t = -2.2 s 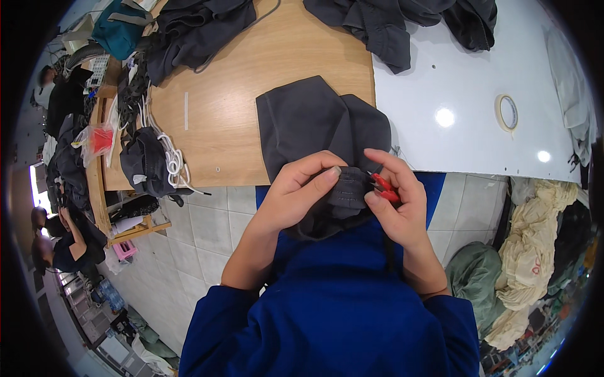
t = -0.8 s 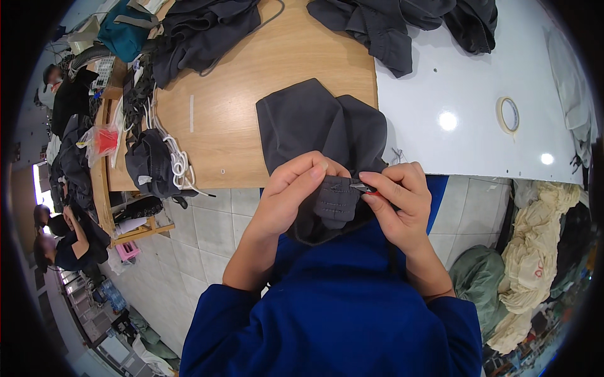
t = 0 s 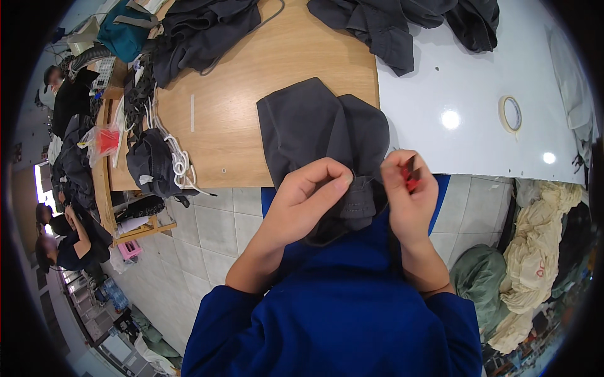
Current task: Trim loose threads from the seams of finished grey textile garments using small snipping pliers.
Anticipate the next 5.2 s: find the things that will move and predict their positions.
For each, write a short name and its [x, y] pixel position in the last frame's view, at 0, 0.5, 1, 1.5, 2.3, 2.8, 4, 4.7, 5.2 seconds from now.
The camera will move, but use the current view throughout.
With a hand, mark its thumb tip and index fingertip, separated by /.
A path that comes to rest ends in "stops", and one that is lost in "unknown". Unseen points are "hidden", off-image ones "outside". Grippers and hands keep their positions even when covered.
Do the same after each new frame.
dark grey shorts: [327, 151] [327, 150] [325, 149] [327, 151] [326, 148] [325, 148] [325, 151] [326, 144] [328, 138]
red thread snips: [411, 176] [388, 201] [399, 199] [382, 200] [382, 197] [383, 193] [390, 217] [406, 207] [395, 198]
left hand: [341, 175]/[349, 181] [341, 177]/[353, 177] [325, 176]/[339, 174] [327, 177]/[339, 175] [334, 174]/[345, 176] [334, 179]/[344, 179] [334, 187]/[341, 188] [335, 196]/[337, 162] [331, 192]/[331, 150]
right hand: [381, 169]/[384, 167] [368, 186]/[365, 171] [384, 211]/[387, 170] [373, 207]/[377, 177] [372, 203]/[374, 175] [374, 203]/[377, 174] [360, 206]/[361, 186] [369, 223]/[378, 179] [376, 206]/[388, 182]

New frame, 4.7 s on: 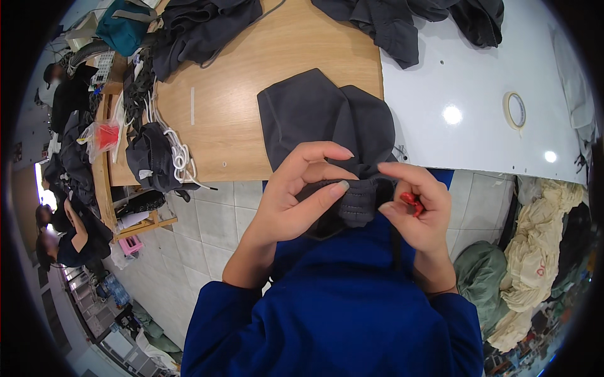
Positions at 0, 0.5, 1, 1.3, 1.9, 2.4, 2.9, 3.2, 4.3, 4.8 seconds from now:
dark grey shorts: [330, 137] [332, 131] [329, 130] [330, 130] [331, 137] [257, 129] [132, 117] [205, 19] [278, 95] [300, 87]
red thread snips: [412, 202] [401, 192] [391, 195] [397, 175] [401, 189] [424, 119] stops
left hand: [339, 190]/[341, 154] [336, 186]/[335, 142] [338, 182]/[338, 141] [346, 186]/[346, 140] [324, 168]/[328, 163] [184, 123]/[197, 106] [67, 194]/[44, 168] [59, 104]/[75, 45] [244, 118]/[241, 104] [310, 118]/[298, 110]
right hand: [373, 217]/[383, 172] [381, 200]/[393, 176] [373, 199]/[387, 182] [373, 192]/[381, 162] [372, 181]/[370, 182] [419, 123]/[429, 103] [288, 6]/outside unknown

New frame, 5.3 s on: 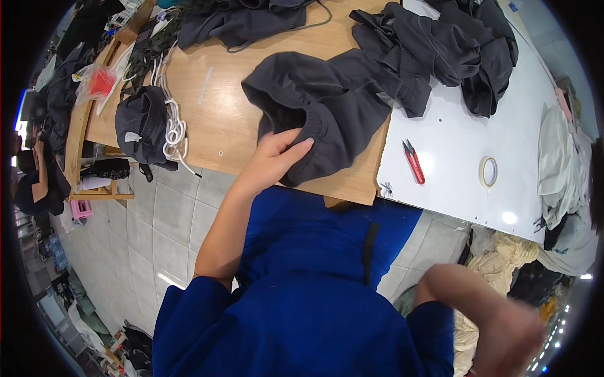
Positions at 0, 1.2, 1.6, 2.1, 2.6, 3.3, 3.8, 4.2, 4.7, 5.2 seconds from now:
dark grey shorts: [321, 111] [333, 124] [333, 128] [335, 128] [334, 130] [327, 139] [329, 139] [328, 143] [332, 143] [333, 146]
red thread snips: [414, 163] [369, 193] [380, 202] [371, 192] [387, 195] [367, 174] [357, 193] [369, 179] [369, 180] [365, 173]
left hand: [305, 147]/[308, 136] [332, 166]/[360, 170] [316, 160]/[330, 157] [339, 171]/[344, 158] [332, 169]/[335, 150] [305, 177]/[308, 164] [320, 161]/[321, 147] [324, 166]/[327, 147] [331, 175]/[333, 150] [325, 175]/[335, 160]
right hand: [522, 336]/[533, 329] [352, 193]/[361, 173] [362, 205]/[372, 186] [362, 191]/[376, 169] [361, 197]/[384, 164] [349, 171]/[358, 142] [339, 196]/[345, 165] [356, 181]/[365, 161] stops

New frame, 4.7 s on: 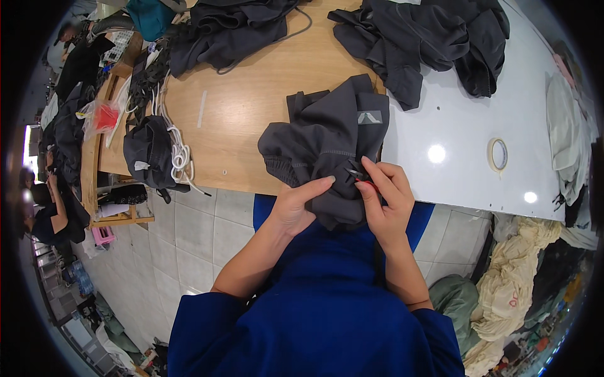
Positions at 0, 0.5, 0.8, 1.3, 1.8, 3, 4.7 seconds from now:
dark grey shorts: [328, 149] [330, 151] [330, 152] [330, 152] [332, 152] [331, 133] [340, 130]
red thread snips: [369, 183] [364, 177] [366, 177] [361, 175] [386, 199] [393, 195] [389, 188]
left hand: [330, 181]/[331, 156] [326, 182]/[335, 165] [323, 181]/[337, 167] [327, 184]/[335, 165] [315, 170]/[332, 151] [335, 160]/[351, 167] [361, 178]/[363, 169]
right hand: [357, 185]/[366, 162] [358, 181]/[366, 162] [361, 183]/[370, 164] [359, 183]/[367, 165] [369, 200]/[381, 171] [355, 194]/[384, 175] [380, 190]/[392, 167]

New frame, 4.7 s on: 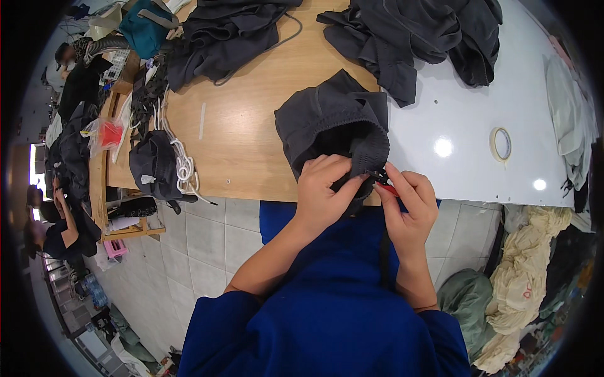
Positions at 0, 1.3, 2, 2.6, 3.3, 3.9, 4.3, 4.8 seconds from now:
dark grey shorts: [335, 132] [344, 142] [337, 141] [343, 143] [339, 147] [339, 148] [339, 149] [337, 156]
red thread snips: [387, 187] [411, 175] [400, 195] [354, 216] [397, 161] [411, 146] [411, 147] [415, 149]
left hand: [359, 179]/[360, 169] [314, 161]/[303, 164] [287, 156]/[303, 145] [310, 180]/[331, 184] [314, 185]/[327, 176] [312, 191]/[342, 186] [314, 196]/[339, 187] [268, 162]/[294, 152]
right hand: [379, 189]/[388, 166] [385, 167]/[399, 160] [378, 187]/[390, 166] [335, 209]/[334, 191] [388, 161]/[382, 151] [395, 147]/[395, 149] [396, 147]/[397, 156] [405, 155]/[400, 162]

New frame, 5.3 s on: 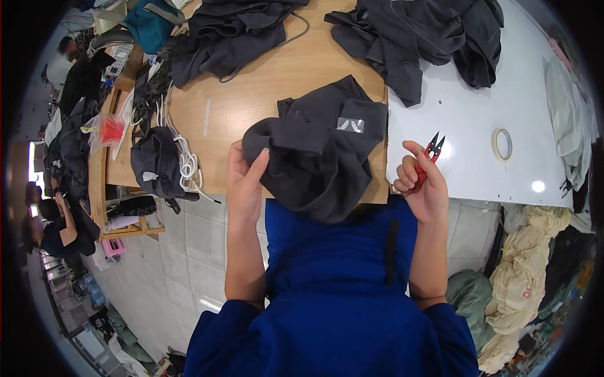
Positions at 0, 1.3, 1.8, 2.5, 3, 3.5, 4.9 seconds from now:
dark grey shorts: [319, 151] [298, 159] [309, 163] [311, 170] [310, 153] [312, 157] [312, 161]
red thread snips: [428, 160] [370, 132] [397, 200] [413, 192] [372, 186] [383, 188] [367, 192]
left hand: [265, 153]/[259, 138] [278, 203]/[278, 199] [334, 184]/[337, 167] [264, 151]/[271, 147] [327, 181]/[313, 170] [338, 180]/[331, 157] [340, 192]/[331, 155]
right hand: [422, 154]/[401, 144] [363, 126]/[354, 122] [394, 204]/[366, 210] [394, 189]/[396, 208] [347, 193]/[348, 172] [374, 188]/[377, 165] [368, 200]/[372, 185]

